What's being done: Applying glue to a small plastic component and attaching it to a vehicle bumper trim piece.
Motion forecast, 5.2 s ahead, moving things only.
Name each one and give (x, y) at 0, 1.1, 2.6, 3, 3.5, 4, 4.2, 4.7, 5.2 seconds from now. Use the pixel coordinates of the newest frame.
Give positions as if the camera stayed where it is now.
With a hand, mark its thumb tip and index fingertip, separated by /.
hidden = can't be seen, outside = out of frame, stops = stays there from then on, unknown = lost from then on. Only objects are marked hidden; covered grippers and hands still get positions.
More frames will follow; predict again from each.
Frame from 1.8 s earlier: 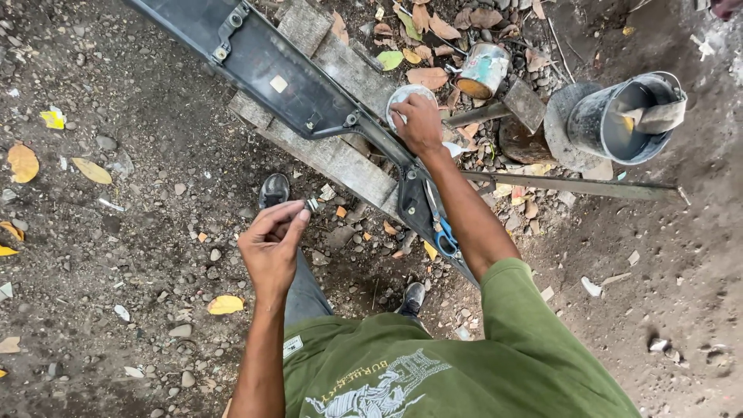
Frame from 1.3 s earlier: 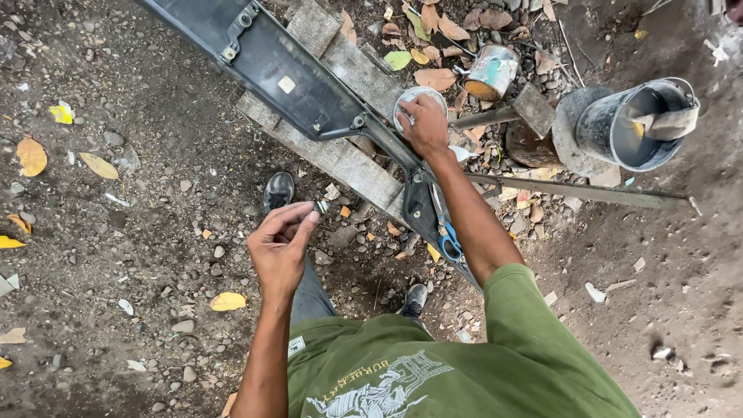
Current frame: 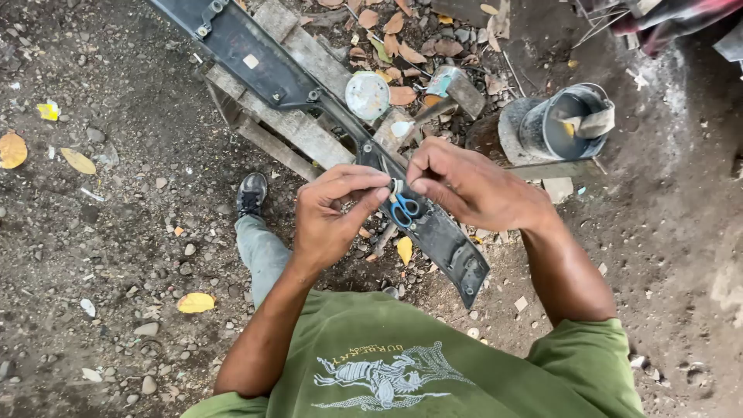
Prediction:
small round plastic clip: (396, 186) (431, 231) (343, 197) (293, 182) (292, 176) (313, 193) (366, 190) (422, 225) (432, 228)
left hand: (380, 193)/(383, 176) (417, 233)/(425, 219) (333, 208)/(332, 195) (286, 191)/(282, 178) (284, 185)/(281, 174) (303, 200)/(300, 187) (352, 199)/(350, 186) (407, 232)/(409, 218) (419, 236)/(423, 224)
right hand: (415, 187)/(418, 180) (448, 240)/(450, 220) (415, 132)/(417, 127) (370, 134)/(371, 131) (375, 135)/(384, 138) (371, 136)/(378, 141) (393, 160)/(405, 158) (434, 230)/(439, 212) (444, 233)/(452, 211)

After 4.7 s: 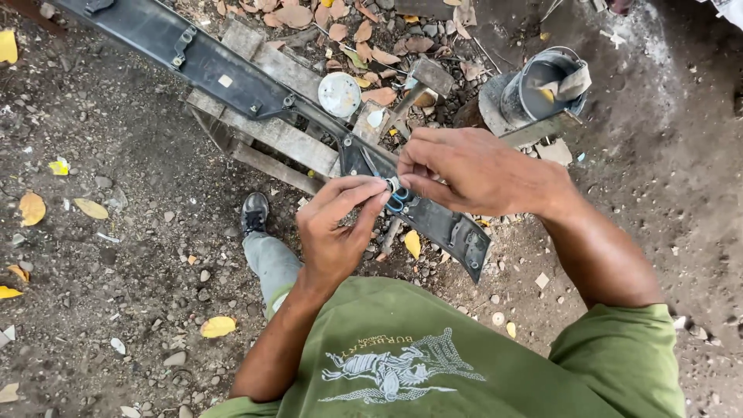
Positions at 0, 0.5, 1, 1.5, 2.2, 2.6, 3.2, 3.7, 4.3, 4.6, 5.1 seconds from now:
small round plastic clip: (394, 185) (402, 184) (408, 182) (410, 183) (412, 185) (410, 183) (412, 189) (412, 190) (410, 193) (408, 197) (407, 199)
left hand: (381, 194)/(380, 179) (392, 194)/(392, 180) (399, 193)/(399, 179) (401, 193)/(399, 179) (402, 195)/(403, 182) (395, 194)/(395, 179) (398, 199)/(399, 184) (399, 200)/(399, 184) (395, 204)/(397, 187) (393, 206)/(395, 191) (392, 209)/(394, 192)
right hand: (406, 188)/(409, 171) (413, 186)/(419, 165) (423, 183)/(428, 165) (426, 186)/(432, 167) (429, 186)/(429, 169) (450, 197)/(424, 171) (454, 211)/(422, 182) (457, 219)/(422, 189) (453, 215)/(420, 186) stops

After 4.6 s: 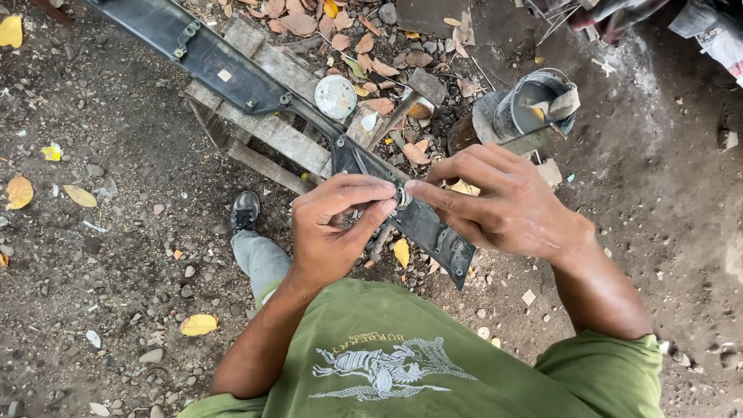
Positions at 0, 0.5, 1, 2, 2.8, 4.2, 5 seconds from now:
small round plastic clip: (402, 196) (400, 198) (401, 197) (330, 172) (366, 194) (417, 226) (418, 227)
white glue bottle: (369, 122) (369, 122) (369, 122) (369, 122) (445, 152) (501, 173) (500, 173)
left hand: (387, 205)/(390, 190) (386, 207)/(389, 190) (387, 207)/(388, 194) (319, 179)/(319, 165) (350, 198)/(357, 183) (405, 226)/(406, 169) (405, 227)/(407, 170)
right hand: (442, 217)/(411, 186) (442, 220)/(410, 187) (437, 205)/(415, 183) (382, 149)/(395, 128) (449, 162)/(450, 132) (503, 184)/(509, 145) (500, 183)/(507, 141)

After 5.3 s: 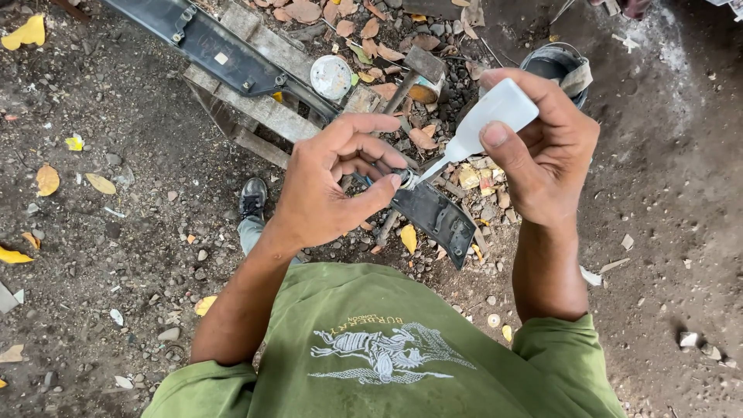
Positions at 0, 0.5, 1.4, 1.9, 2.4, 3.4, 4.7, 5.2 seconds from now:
small round plastic clip: (407, 180) (409, 181) (410, 184) (410, 183) (380, 175) (296, 117) (291, 117) (263, 121)
white glue bottle: (492, 120) (493, 120) (499, 118) (498, 117) (480, 115) (394, 124) (368, 92) (368, 92)
left hand: (394, 181)/(394, 122) (396, 181)/(397, 124) (397, 183)/(398, 127) (397, 183)/(397, 128) (369, 179)/(368, 135) (290, 123)/(280, 107) (283, 127)/(273, 114) (256, 131)/(245, 119)
right hand: (490, 127)/(495, 86) (489, 128)/(496, 89) (496, 126)/(502, 88) (495, 124)/(501, 86) (493, 113)/(491, 93) (385, 127)/(392, 116) (363, 87)/(365, 83) (350, 106)/(352, 100)

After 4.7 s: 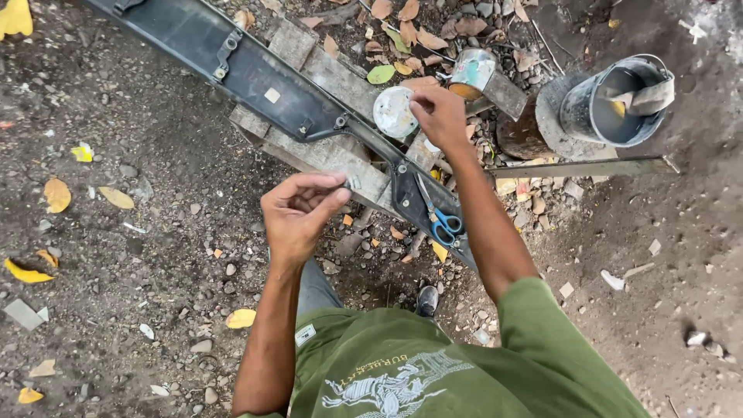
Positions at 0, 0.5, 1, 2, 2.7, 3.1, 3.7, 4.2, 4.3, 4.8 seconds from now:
small round plastic clip: (352, 183) (310, 173) (313, 179) (320, 188) (448, 224) (471, 246) (485, 252) stops
left hand: (342, 196)/(332, 181) (303, 185)/(290, 170) (305, 190)/(293, 175) (312, 199)/(302, 184) (433, 235)/(431, 213) (457, 254)/(456, 233) (472, 259)/(472, 239) (472, 261)/(474, 243) stops
right hand: (411, 107)/(413, 101) (386, 114)/(388, 106) (391, 99)/(396, 99) (392, 106)/(400, 111) (473, 245)/(481, 228) (497, 274)/(503, 253) (511, 270)/(516, 251) (512, 266)/(516, 246) (512, 268)/(516, 246) (516, 275)/(517, 253)

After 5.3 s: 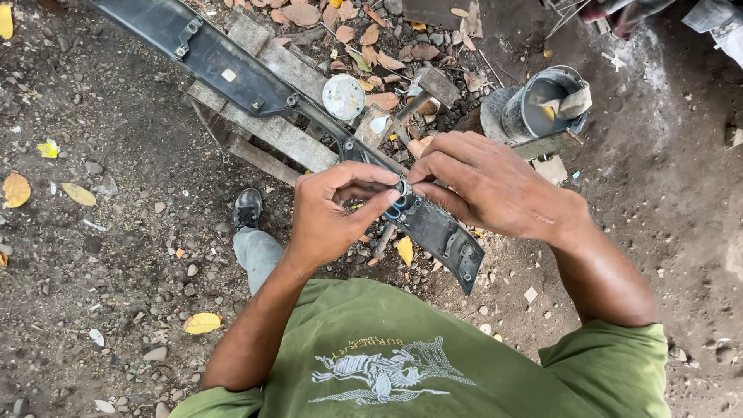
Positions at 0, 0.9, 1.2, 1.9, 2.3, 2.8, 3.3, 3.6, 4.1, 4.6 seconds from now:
small round plastic clip: (403, 186) (399, 184) (384, 174) (261, 161) (274, 159) (316, 154) (355, 175) (361, 177) (375, 181) (374, 179)
left hand: (392, 194)/(391, 176) (389, 190)/(388, 173) (370, 183)/(369, 165) (252, 171)/(242, 159) (266, 170)/(256, 158) (304, 164)/(297, 148) (344, 183)/(340, 165) (350, 185)/(347, 168) (363, 188)/(360, 171) (363, 188)/(360, 170)
right hand: (417, 197)/(418, 178) (414, 198)/(413, 178) (409, 166)/(403, 145) (347, 134)/(350, 132) (352, 128)/(360, 127) (341, 137)/(346, 126) (369, 184)/(365, 163) (377, 190)/(373, 167) (388, 187)/(383, 166) (390, 186)/(386, 166)

